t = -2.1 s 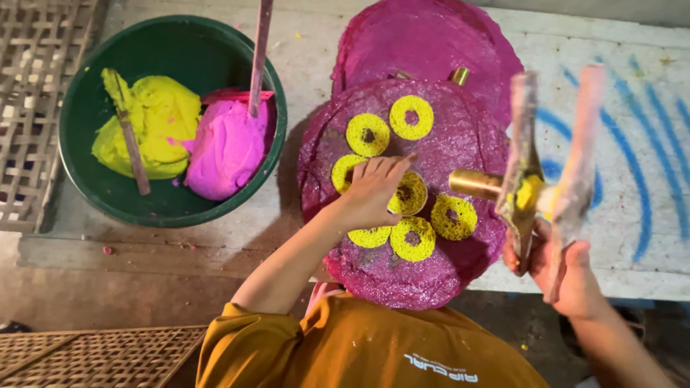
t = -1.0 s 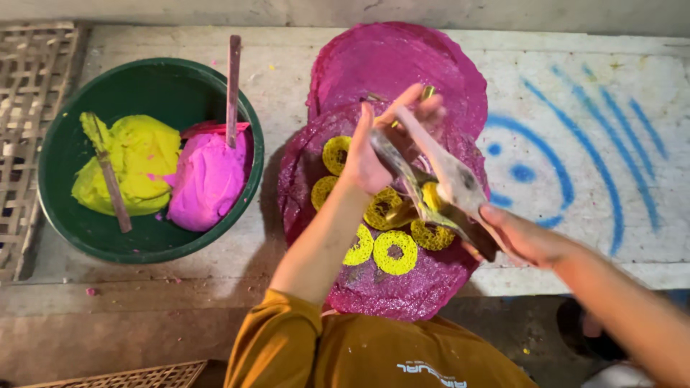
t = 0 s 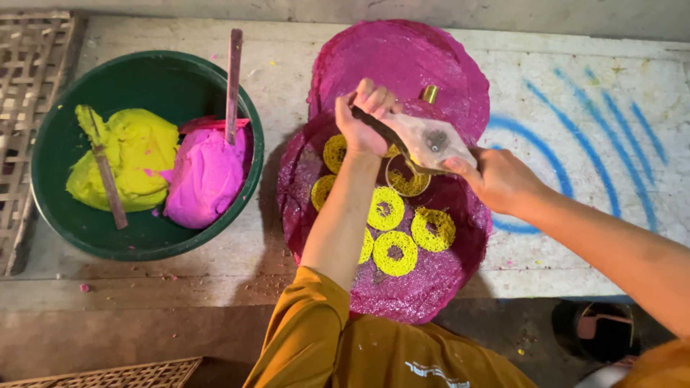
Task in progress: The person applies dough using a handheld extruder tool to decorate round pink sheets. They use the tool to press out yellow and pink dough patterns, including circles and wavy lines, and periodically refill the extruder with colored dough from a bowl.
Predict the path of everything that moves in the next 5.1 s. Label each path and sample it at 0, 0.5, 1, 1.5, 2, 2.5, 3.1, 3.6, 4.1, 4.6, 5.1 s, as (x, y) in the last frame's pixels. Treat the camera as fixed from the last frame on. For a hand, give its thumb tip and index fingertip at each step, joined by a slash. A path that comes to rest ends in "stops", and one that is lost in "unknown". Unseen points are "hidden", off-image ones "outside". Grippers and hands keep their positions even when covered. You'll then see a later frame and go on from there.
wooden extruder with yellow dough: (423, 145) (446, 159) (570, 215) (613, 249) (490, 367) outside (12, 249) outside (36, 207) outside (31, 189)
white ring mold: (408, 175) (408, 175) (414, 176) (459, 188) (471, 193) stops
short wooden spatula: (106, 178) (106, 178) (106, 178) (106, 178) (106, 178) (106, 178) (106, 178) (106, 178) (150, 165) (118, 194) (110, 202)
left hand: (354, 92)/(361, 103) (372, 111)/(396, 113) (413, 202)/(415, 138) (454, 216)/(468, 146) (510, 356)/(541, 335) (250, 362)/(268, 334) (22, 270)/(38, 251) outside/(12, 243) (62, 239)/(59, 227) (26, 225)/outside (42, 198)/(30, 179)
right hand: (449, 162)/(457, 165) (489, 169)/(482, 186) (613, 269)/(538, 247) (641, 311)/(578, 270) (576, 339)/(572, 307) outside (99, 247)/(92, 217) outside (159, 171)/(174, 163) (149, 213)/(142, 190) (134, 209)/(141, 210)

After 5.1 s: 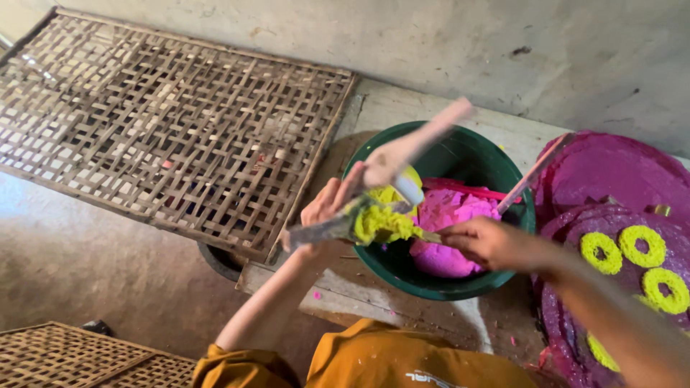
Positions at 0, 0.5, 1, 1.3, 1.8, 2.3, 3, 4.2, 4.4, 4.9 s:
wooden extruder with yellow dough: (361, 205) (350, 205) (372, 205) (330, 181) (331, 167) (298, 146) (538, 295) outside outside outside
short wooden spatula: (423, 234) (404, 224) (424, 217) (409, 202) (394, 202) (398, 216) hidden (505, 243) stops
stack of round pink sheets with yellow rings: (634, 296) (634, 296) (634, 296) (634, 296) (634, 296) (634, 296) (634, 296) (689, 325) (678, 322) (670, 334)
left hand: (364, 213)/(367, 197) (332, 189)/(355, 183) (383, 220)/(391, 197) (350, 201)/(327, 162) (356, 192)/(321, 144) (320, 162)/(311, 143) (501, 308)/(502, 284) (570, 355)/(536, 313) (535, 326)/(525, 289) (578, 210)/(601, 192)
right hand: (444, 246)/(429, 245) (450, 242)/(432, 222) (402, 234)/(401, 225) (458, 225)/(438, 204) (417, 227)/(408, 210) (403, 233)/(400, 231) (638, 339)/(671, 290) outside outside outside

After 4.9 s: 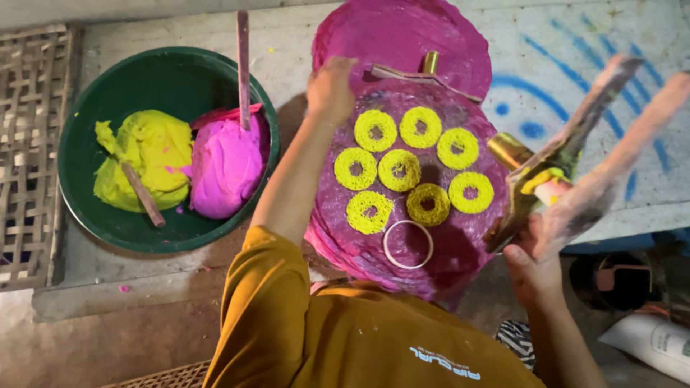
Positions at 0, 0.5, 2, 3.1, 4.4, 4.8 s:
wooden extruder with yellow dough: (544, 181) (505, 166) (361, 181) (424, 173) (537, 155) (547, 166)
white ring mold: (408, 245) (408, 245) (408, 245) (408, 245) (288, 253) (292, 257)
stack of round pink sheets with yellow rings: (408, 189) (406, 173) stops
left hand: (347, 88)/(357, 57) (328, 240)/(275, 218) (237, 136)/(265, 142) (322, 162)/(335, 146) (307, 265)/(258, 245) (312, 269)/(265, 248)
right hand: (509, 251)/(510, 212) (496, 241)/(481, 202) (408, 180)/(420, 212) (475, 180)/(463, 197) (508, 106)/(503, 80) (476, 78)/(476, 70)

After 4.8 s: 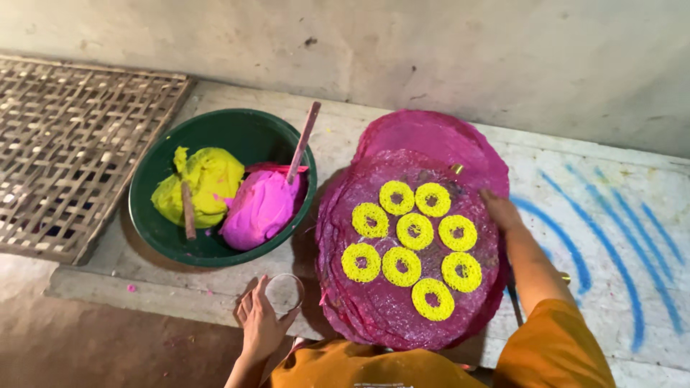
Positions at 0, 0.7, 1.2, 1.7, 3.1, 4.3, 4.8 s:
wooden extruder with pink dough: (456, 171) (425, 179) (262, 361) (124, 313) (156, 219) (158, 200) (186, 205)
long wooden spatula: (303, 143) (303, 143) (303, 143) (303, 143) (270, 198) (280, 212) (268, 191)
left hand: (297, 310)/(263, 276) (335, 272)/(319, 232) (248, 352)/(269, 333) (55, 347)/(96, 316) (151, 219)/(133, 205) (149, 199)/(126, 180) (176, 203)/(159, 179)
right hand: (476, 189)/(479, 183) (456, 232)/(454, 225) (246, 363)/(253, 311) (142, 327)/(165, 300) (242, 215)/(241, 214) (261, 229)/(250, 234) (252, 196)/(253, 194)

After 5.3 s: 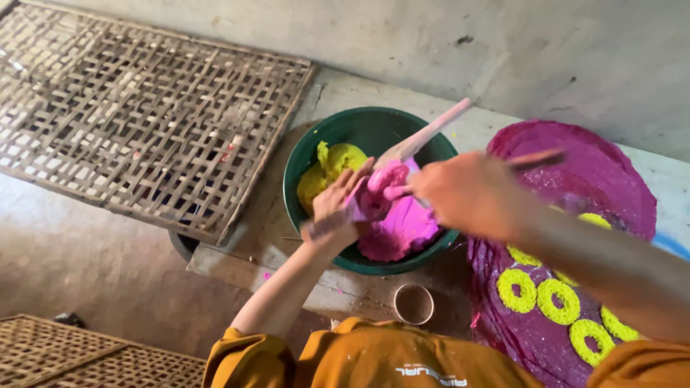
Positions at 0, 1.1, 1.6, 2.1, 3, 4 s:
wooden extruder with pink dough: (375, 189) (356, 192) (368, 204) (371, 195) (344, 190) (332, 157)
long wooden spatula: (474, 176) (517, 176) (463, 211) (456, 212) (509, 191) (399, 234)
left hand: (381, 204)/(370, 172) (366, 204)/(366, 178) (378, 201)/(382, 182) (393, 216)/(389, 173) (353, 191)/(349, 152) (340, 157)/(327, 135)
right hand: (419, 194)/(416, 185) (440, 193)/(439, 186) (407, 222)/(403, 212) (414, 216)/(413, 206) (478, 207)/(460, 188) (395, 235)/(386, 210)

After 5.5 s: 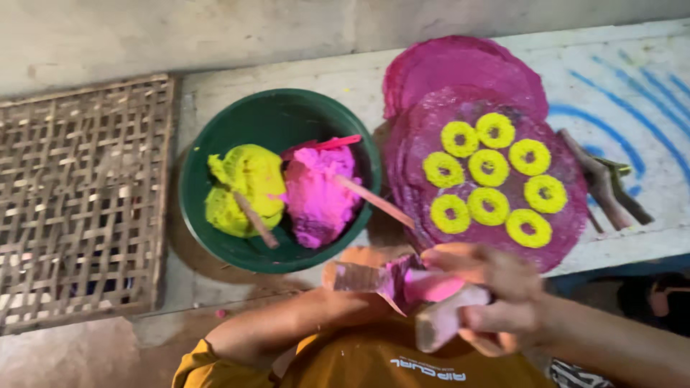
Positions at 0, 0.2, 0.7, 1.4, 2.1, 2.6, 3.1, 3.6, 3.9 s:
wooden extruder with pink dough: (420, 289) (461, 264) (574, 188) (542, 192) (512, 160) (497, 155) (495, 131) (485, 127) (534, 149)
left hand: (416, 299)/(423, 279) (478, 289)/(485, 271) (526, 143)/(557, 80) (436, 165)/(442, 133) (431, 106)/(455, 91) (411, 98)/(443, 95) (410, 69)/(440, 65) (416, 54)/(448, 58) (462, 74)/(493, 70)
right hand: (441, 301)/(461, 291) (485, 273)/(503, 240) (677, 180)/(576, 222) (630, 183)/(566, 227) (571, 164)/(539, 193) (544, 167)/(532, 203) (546, 141)/(525, 176) (533, 144)/(533, 175) (598, 166)/(563, 196)

